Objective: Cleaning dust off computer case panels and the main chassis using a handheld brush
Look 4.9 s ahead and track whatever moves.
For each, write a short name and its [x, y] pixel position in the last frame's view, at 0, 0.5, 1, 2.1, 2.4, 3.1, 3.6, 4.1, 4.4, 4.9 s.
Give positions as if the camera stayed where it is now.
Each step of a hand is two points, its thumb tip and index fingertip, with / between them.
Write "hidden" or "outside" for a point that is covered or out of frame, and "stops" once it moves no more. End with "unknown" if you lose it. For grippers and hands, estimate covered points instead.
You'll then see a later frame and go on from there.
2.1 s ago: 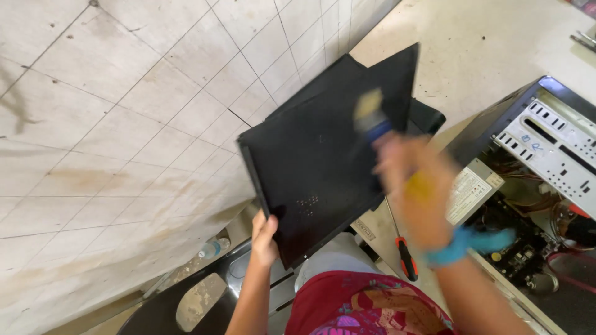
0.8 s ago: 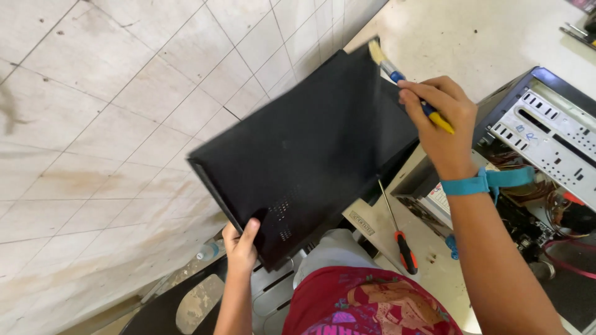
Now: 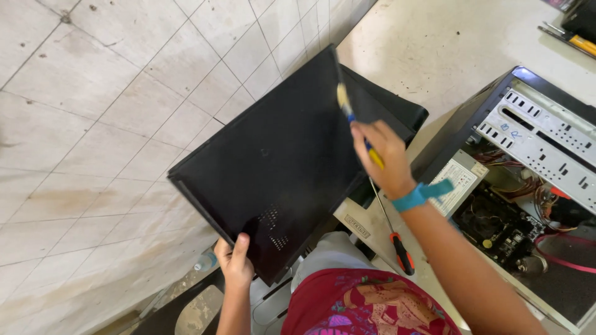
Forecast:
paintbrush with blue and yellow handle: [358, 128] [361, 74] [359, 158] [317, 240] [382, 180] [354, 168] [336, 161] stops
black vented side panel: [270, 167] [265, 157] [236, 128] [257, 124] [248, 124] [476, 202] [536, 224] [532, 211] outside [317, 148]
left hand: [243, 236]/[245, 239] [240, 231]/[227, 245] [212, 224]/[217, 213] [199, 197]/[203, 181] [230, 187]/[219, 181] [414, 269]/[428, 261] [507, 294]/[535, 298] [498, 267]/[513, 235] [437, 150]/[431, 135] [313, 143]/[312, 109]
right hand: [354, 136]/[351, 126] [359, 76]/[354, 93] [358, 158]/[353, 159] [327, 229]/[331, 238] [380, 182]/[376, 180] outside/[567, 241] outside outside outside [531, 302]/[513, 282]

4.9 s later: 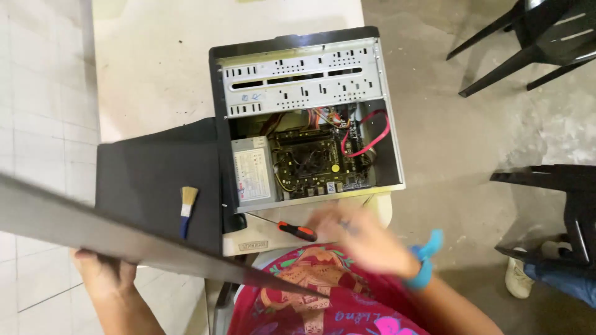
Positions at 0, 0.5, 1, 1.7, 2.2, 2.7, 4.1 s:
black vented side panel: [140, 244] [127, 260] [176, 130] [185, 129] [185, 138] [328, 140] [312, 130]
left hand: [120, 252]/[105, 218] [73, 267]/[100, 244] [150, 213]/[152, 213] [146, 214]/[161, 208] [153, 225]/[161, 216] [294, 207]/[280, 200] [267, 219]/[244, 193]
right hand: [326, 236]/[313, 228] [373, 149]/[374, 130] [365, 169]/[375, 167] [338, 176]/[387, 164] [347, 193]/[384, 168] [419, 160]/[418, 145] [394, 119]/[399, 104]

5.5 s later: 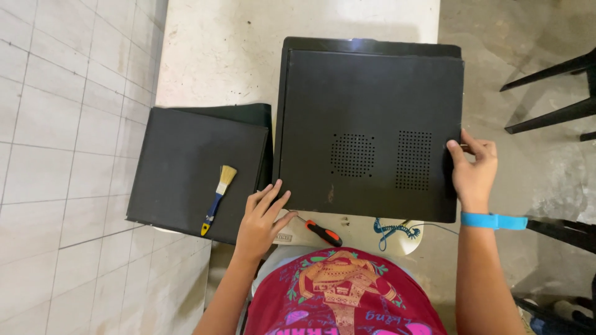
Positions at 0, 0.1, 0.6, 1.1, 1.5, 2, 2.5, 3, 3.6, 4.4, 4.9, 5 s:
left hand: [295, 212]/[289, 193] [294, 212]/[288, 193] [300, 211]/[269, 166] [304, 211]/[268, 164] [303, 210]/[267, 164] [301, 207]/[267, 166] [295, 205]/[266, 168] [435, 319]/[445, 282] [332, 163]/[329, 133] [313, 156]/[289, 127] [325, 198]/[326, 182] [309, 197]/[299, 177]
right hand: [453, 143]/[462, 130] [452, 142]/[462, 129] [455, 142]/[459, 125] [462, 145]/[454, 140] [437, 212]/[453, 189] [434, 213]/[458, 183] [489, 214]/[459, 205] [554, 253]/[466, 212] [446, 228]/[428, 219] [391, 230]/[385, 231] [374, 229]/[378, 220] [380, 230]/[383, 229]

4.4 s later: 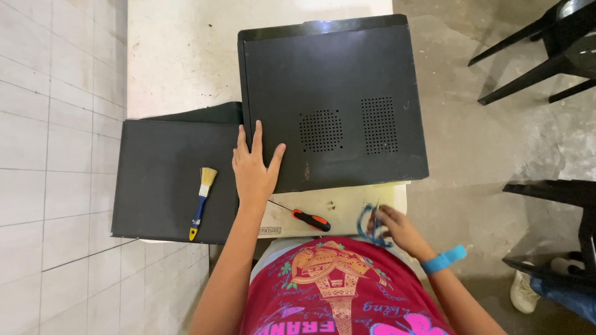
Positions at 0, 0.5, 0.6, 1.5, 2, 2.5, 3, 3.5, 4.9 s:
paintbrush with blue and yellow handle: [201, 203] [201, 203] [201, 203] [201, 203] [201, 203] [198, 198] [217, 185] [312, 184] [286, 200]
left hand: [285, 145]/[258, 121] [301, 184]/[299, 168] [286, 186]/[273, 167] [270, 182]/[241, 152] [278, 159]/[242, 141] [206, 192]/[204, 202] [223, 188]/[218, 187] [227, 190]/[238, 208] [268, 200]/[247, 163]
right hand: [375, 209]/[370, 212] [360, 212]/[363, 203] [365, 211]/[368, 210] [442, 170]/[420, 152] [403, 171]/[404, 159] [409, 202]/[400, 209] [294, 230]/[292, 204] [327, 185]/[326, 183] [298, 208]/[294, 197]

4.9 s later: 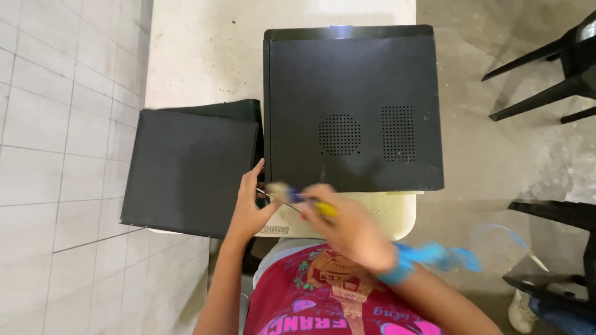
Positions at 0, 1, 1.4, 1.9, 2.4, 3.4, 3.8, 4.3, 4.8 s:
paintbrush with blue and yellow handle: [303, 199] [305, 146] [441, 123] [318, 117] [355, 93] [273, 79] [406, 30] [251, 47] [438, 17]
left hand: [281, 198]/[262, 160] [301, 175]/[257, 154] [297, 172]/[263, 154] [299, 174]/[264, 153] [299, 173]/[262, 154] stops
right hand: [313, 209]/[309, 197] [319, 144]/[318, 141] [439, 123]/[449, 120] [336, 122]/[333, 120] [348, 105]/[349, 104] [280, 103]/[277, 91] [416, 33]/[417, 35] [255, 56]/[261, 58] [430, 28]/[435, 28]

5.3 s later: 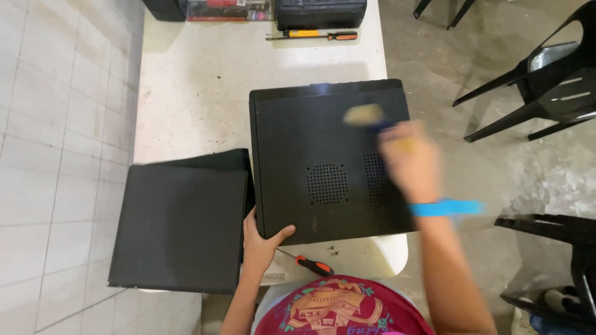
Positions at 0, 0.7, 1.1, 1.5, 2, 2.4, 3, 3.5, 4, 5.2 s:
paintbrush with blue and yellow handle: [382, 128] [507, 189] [425, 247] [443, 246] [468, 241] [438, 237] [412, 237] [437, 232] hidden [502, 180]
black vented side panel: [337, 164] [337, 164] [335, 165] [347, 162] [367, 154] [365, 157] [360, 155] [367, 153] [344, 131] [285, 142]
desktop computer case: [335, 159] [335, 159] [333, 161] [345, 158] [365, 150] [363, 153] [358, 151] [364, 149] [358, 123] [338, 117]
left hand: [292, 226]/[254, 206] [255, 241]/[246, 215] [278, 236]/[249, 206] [290, 225]/[263, 201] [313, 215]/[287, 190] [321, 208]/[292, 170] [368, 225]/[387, 206] [402, 224]/[431, 183] [400, 217]/[396, 165] [348, 252]/[294, 177]
right hand: [386, 146]/[388, 140] [497, 184]/[500, 183] [409, 215]/[409, 219] [425, 208]/[438, 221] [456, 207]/[452, 200] [442, 202]/[428, 208] [413, 221]/[417, 209] [438, 181]/[450, 193] [457, 136]/[474, 183] [495, 160]/[475, 146]

